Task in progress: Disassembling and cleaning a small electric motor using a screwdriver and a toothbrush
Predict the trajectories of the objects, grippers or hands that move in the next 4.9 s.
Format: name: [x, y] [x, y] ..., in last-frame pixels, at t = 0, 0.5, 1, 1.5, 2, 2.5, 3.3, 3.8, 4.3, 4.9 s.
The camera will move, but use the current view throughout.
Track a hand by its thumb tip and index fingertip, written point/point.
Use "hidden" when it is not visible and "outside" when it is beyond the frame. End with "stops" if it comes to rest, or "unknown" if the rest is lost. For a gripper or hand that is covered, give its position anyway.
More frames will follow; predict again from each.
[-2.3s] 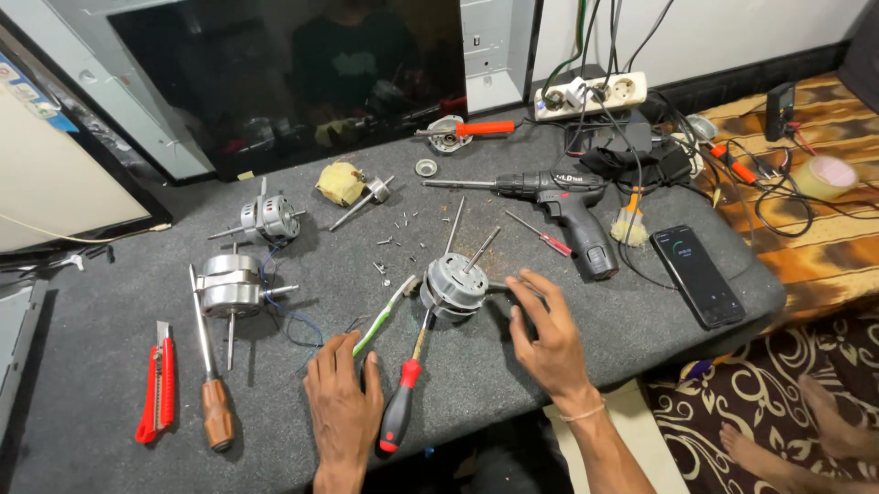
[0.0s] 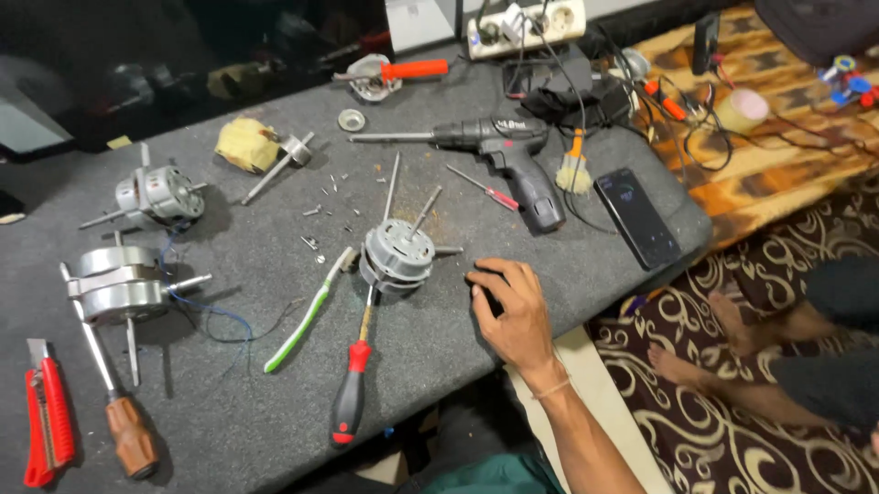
silver electric motor with long shaft: [397, 257] [397, 257] [397, 257] [401, 265] [416, 257] [417, 262] [401, 289] [398, 287] [408, 270] [386, 292]
green and white toothbrush: [312, 310] [312, 310] [312, 310] [317, 311] [347, 315] [379, 329] [353, 355] [358, 339] [330, 383] [352, 356]
right hand: [477, 289]/[469, 282] [470, 292]/[463, 282] [429, 272]/[442, 218] [388, 307]/[398, 225] [404, 300]/[422, 219] [404, 297]/[419, 221] [395, 315]/[391, 258] [390, 318]/[395, 273] [391, 302]/[417, 233] [394, 326]/[389, 280]

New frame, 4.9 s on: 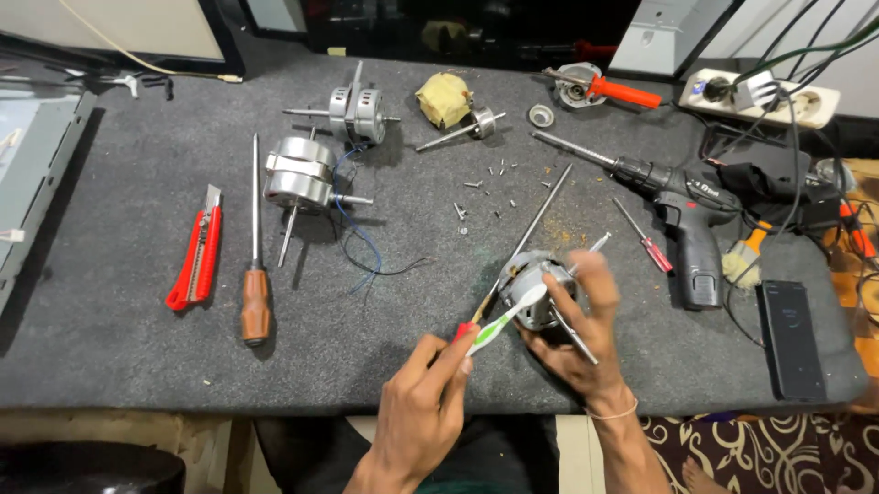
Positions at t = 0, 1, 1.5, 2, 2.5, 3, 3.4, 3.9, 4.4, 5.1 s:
silver electric motor with long shaft: [536, 290] [528, 295] [528, 291] [534, 289] [533, 289] [531, 312] [529, 322] [528, 327] stops
green and white toothbrush: [488, 333] [460, 333] [449, 320] [467, 321] [450, 366] [474, 349] [484, 365] [484, 393] [492, 388] [491, 411]
left hand: [464, 362]/[475, 325] [445, 368]/[450, 323] [430, 356]/[442, 319] [448, 358]/[455, 327] [430, 399]/[440, 360] [458, 383]/[468, 340] [461, 406]/[472, 360] [468, 432]/[477, 383] [479, 432]/[486, 380] [470, 454]/[483, 403]
right hand: [521, 322]/[548, 280] [537, 323]/[532, 299] [540, 321]/[538, 295] [537, 320]/[545, 287] [544, 321]/[548, 296] [562, 327]/[558, 336] [561, 340]/[559, 348] [563, 347]/[562, 356] [567, 348]/[565, 352] [565, 310]/[548, 287]

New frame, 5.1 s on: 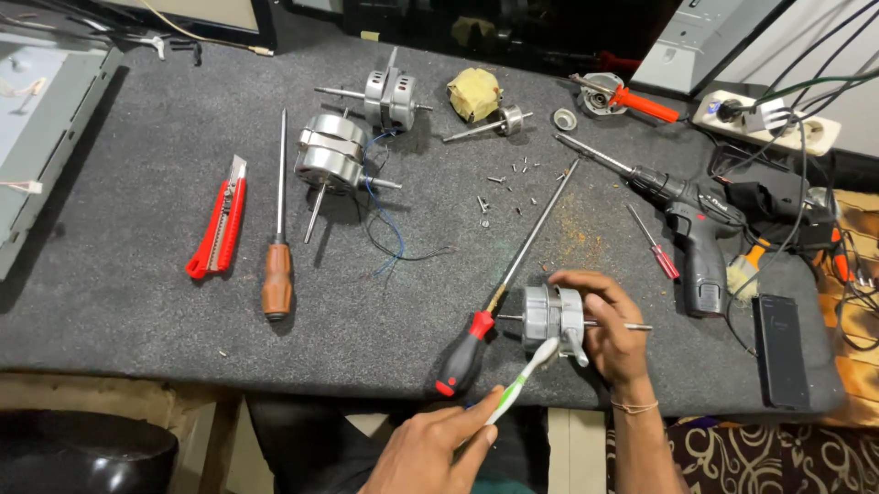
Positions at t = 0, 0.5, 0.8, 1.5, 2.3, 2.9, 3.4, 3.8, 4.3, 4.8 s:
silver electric motor with long shaft: [554, 320] [552, 345] [561, 365] [566, 373] [568, 377] stops
green and white toothbrush: [511, 394] [500, 381] [516, 399] [521, 345] [524, 346] [499, 363] [501, 382] [505, 416] [492, 430] [516, 448]
left hand: [489, 434]/[502, 387] [474, 421]/[486, 378] [491, 435]/[503, 394] [487, 330]/[507, 335] [484, 323]/[499, 337] [462, 358]/[476, 352] [470, 384]/[481, 377] [479, 434]/[485, 421] [470, 449]/[475, 438] [487, 461]/[493, 453]
right hand: [586, 302]/[568, 280] [575, 325]/[554, 310] [578, 336]/[553, 323] [580, 332]/[557, 333] [580, 336]/[556, 334] [576, 335]/[565, 340] [574, 331]/[563, 339] stops

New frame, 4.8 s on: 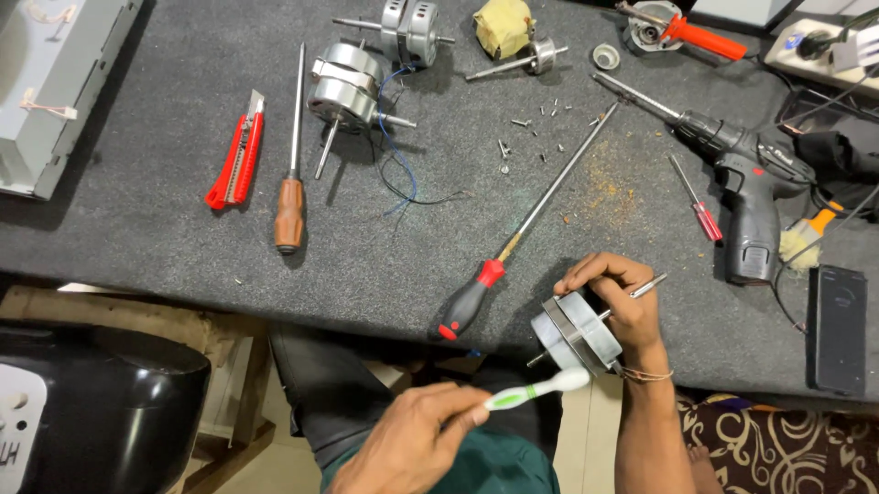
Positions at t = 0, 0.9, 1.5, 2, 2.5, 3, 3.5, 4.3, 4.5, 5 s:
silver electric motor with long shaft: [577, 336] [579, 333] [577, 335] [577, 334] [577, 335] [570, 332] [612, 322] [618, 298] [612, 312] [613, 311]
green and white toothbrush: [512, 397] [491, 359] [492, 359] [510, 362] [493, 320] [527, 362] [571, 346] [539, 290] [557, 349] [533, 333]
left hand: [480, 405]/[489, 399] [469, 386]/[486, 387] [472, 382]/[489, 388] [485, 390]/[486, 386] [476, 349]/[463, 361] [534, 382]/[549, 382] [581, 361]/[594, 372] [541, 325]/[548, 301] [526, 370]/[553, 334] [496, 357]/[522, 327]
right hand: [587, 282]/[572, 290] [586, 281]/[573, 289] [586, 280]/[573, 289] [586, 279]/[572, 288] [588, 279]/[572, 288] [582, 284]/[572, 288] [649, 270]/[632, 293] [662, 280]/[644, 257] [658, 304]/[626, 278] [652, 311]/[619, 284]

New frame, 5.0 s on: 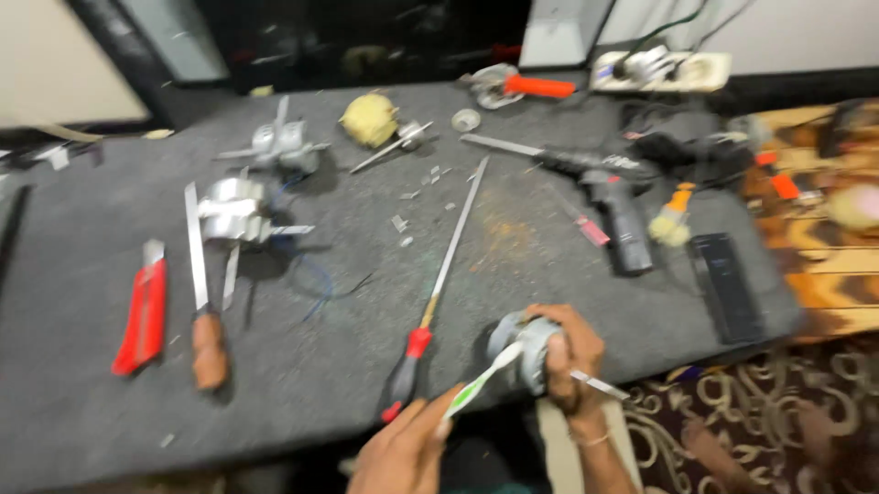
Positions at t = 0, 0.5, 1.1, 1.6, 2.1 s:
green and white toothbrush: [470, 392] [463, 389] [458, 398] [478, 408] [496, 420]
left hand: [442, 430]/[460, 390] [436, 418]/[451, 387] [436, 431]/[445, 400] [458, 448]/[475, 428] [499, 457]/[516, 458]

